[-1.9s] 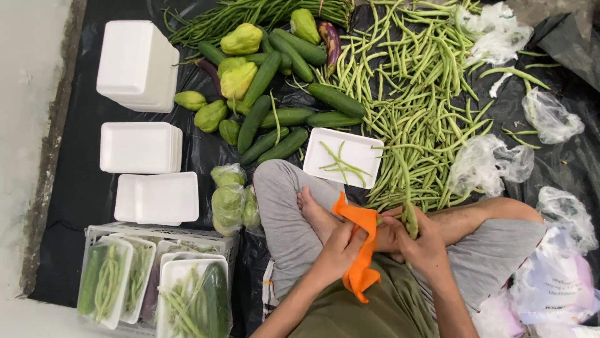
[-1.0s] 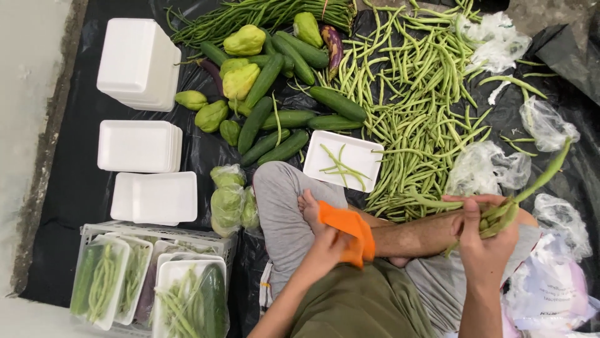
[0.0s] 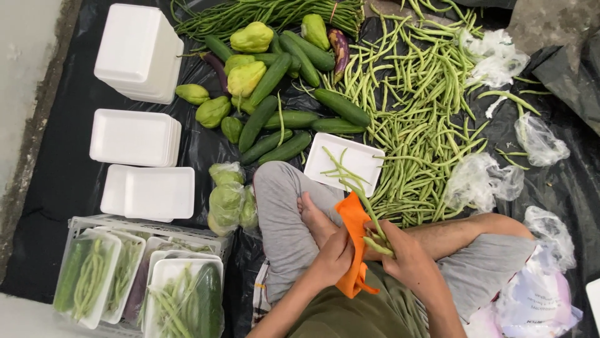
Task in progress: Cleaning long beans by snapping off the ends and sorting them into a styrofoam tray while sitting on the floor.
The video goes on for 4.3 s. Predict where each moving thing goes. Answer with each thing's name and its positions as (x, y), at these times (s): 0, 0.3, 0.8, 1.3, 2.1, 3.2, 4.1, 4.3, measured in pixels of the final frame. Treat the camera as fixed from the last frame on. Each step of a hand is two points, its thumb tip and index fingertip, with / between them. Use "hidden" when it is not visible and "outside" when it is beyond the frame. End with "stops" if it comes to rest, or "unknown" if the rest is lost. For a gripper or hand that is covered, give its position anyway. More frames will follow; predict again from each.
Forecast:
orange cloth: (354, 244) (362, 252) (363, 259) (334, 239) (353, 261) (335, 242) (354, 254) (355, 257)
handful of green beans: (378, 237) (390, 237) (424, 236) (452, 228) (365, 241) (459, 224) (368, 235) (369, 237)
left hand: (355, 242)/(365, 229) (363, 250)/(367, 250) (367, 259)/(372, 250) (322, 230)/(330, 227) (348, 255)/(351, 243) (319, 228)/(334, 225) (347, 240)/(355, 234) (348, 248)/(355, 240)
right hand: (390, 263)/(372, 227) (399, 262)/(390, 233) (427, 254)/(423, 227) (445, 241)/(445, 221) (374, 254)/(369, 241) (447, 220)/(447, 227) (368, 247)/(364, 223) (373, 251)/(368, 227)

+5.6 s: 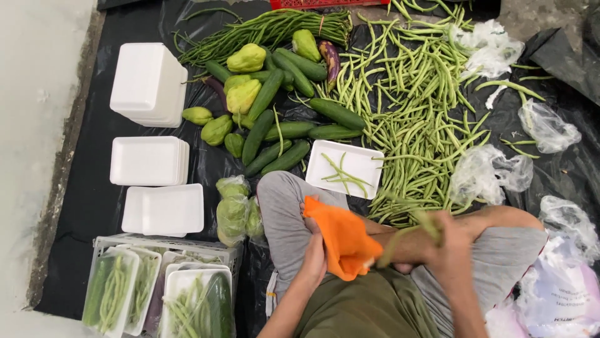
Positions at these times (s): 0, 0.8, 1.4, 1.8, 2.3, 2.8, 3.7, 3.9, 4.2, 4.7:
orange cloth: (343, 239) (351, 251) (355, 246) (360, 253) (361, 255) (365, 246) (363, 266) (363, 271) (366, 271) (340, 248)
handful of green beans: (424, 225) (404, 228) (398, 234) (389, 237) (387, 244) (413, 239) (378, 249) (379, 251) (436, 237) (439, 238)
left hand: (320, 228)/(335, 223) (337, 235)/(341, 232) (346, 237)/(354, 246) (361, 239)/(372, 230) (368, 246)/(370, 237) (361, 254)/(351, 243) (362, 257)/(374, 243) (363, 261)/(377, 253) (372, 265)/(382, 257) (322, 235)/(333, 233)
right hand: (425, 242)/(429, 220) (394, 236)/(385, 220) (382, 241)/(380, 220) (373, 241)/(374, 235) (382, 251)/(382, 237) (405, 242)/(406, 229) (375, 253)/(372, 238) (380, 256)/(371, 239) (421, 228)/(420, 220) (423, 234)/(424, 229)

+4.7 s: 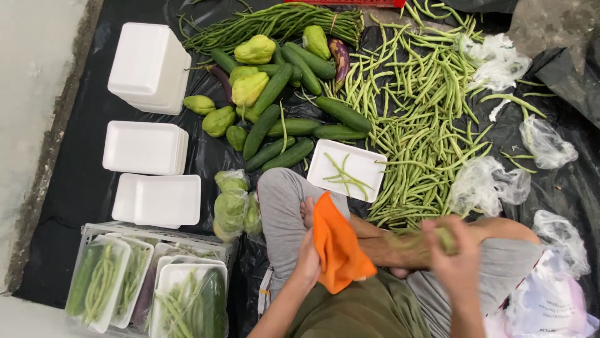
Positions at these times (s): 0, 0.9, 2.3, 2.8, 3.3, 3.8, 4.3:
orange cloth: (337, 244) (357, 269) (343, 262) (342, 260) (349, 242) (348, 238) (357, 268)
handful of green beans: (441, 240) (383, 251) (392, 198) (397, 206) (404, 231) (385, 225) (384, 230)
single green bean: hidden hidden (363, 209) (351, 172) stops
left hand: (320, 230)/(332, 229) (364, 241)/(382, 242) (324, 227)/(340, 235) (320, 227)/(339, 234) (325, 210)/(312, 200) (326, 211)/(327, 207) (355, 231)/(367, 237)
right hand: (425, 235)/(426, 230) (382, 257)/(375, 245) (380, 189)/(387, 202) (383, 193)/(382, 196) (389, 220)/(386, 216) (368, 226)/(371, 220) (362, 235)/(371, 233)

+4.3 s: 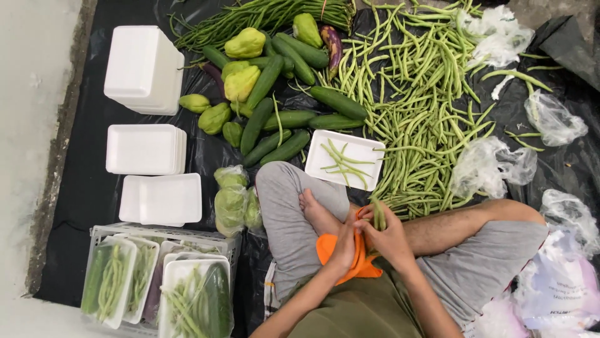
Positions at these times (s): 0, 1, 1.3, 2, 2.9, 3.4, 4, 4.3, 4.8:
orange cloth: (354, 255) (346, 246) (348, 222) (355, 244) (345, 228) (356, 223) (369, 247) (367, 253) (353, 242)
handful of green beans: (378, 216) (459, 207) (390, 221) (397, 224) (413, 223) (383, 230) (394, 228) (419, 223) (468, 212)
left hand: (351, 219)/(364, 224) (332, 218)/(340, 213) (328, 210)/(329, 197) (365, 228)/(370, 224) (327, 210)/(334, 217) (364, 244)/(369, 224) (360, 241)/(374, 225) (365, 245)/(377, 237) (311, 204)/(316, 203)
right hand: (355, 223)/(364, 220) (425, 201)/(440, 205) (370, 225)/(376, 219) (379, 222)/(386, 223) (395, 222)/(400, 217) (368, 228)/(375, 226) (375, 225)/(375, 221) (398, 216)/(400, 214) (439, 201)/(448, 205)

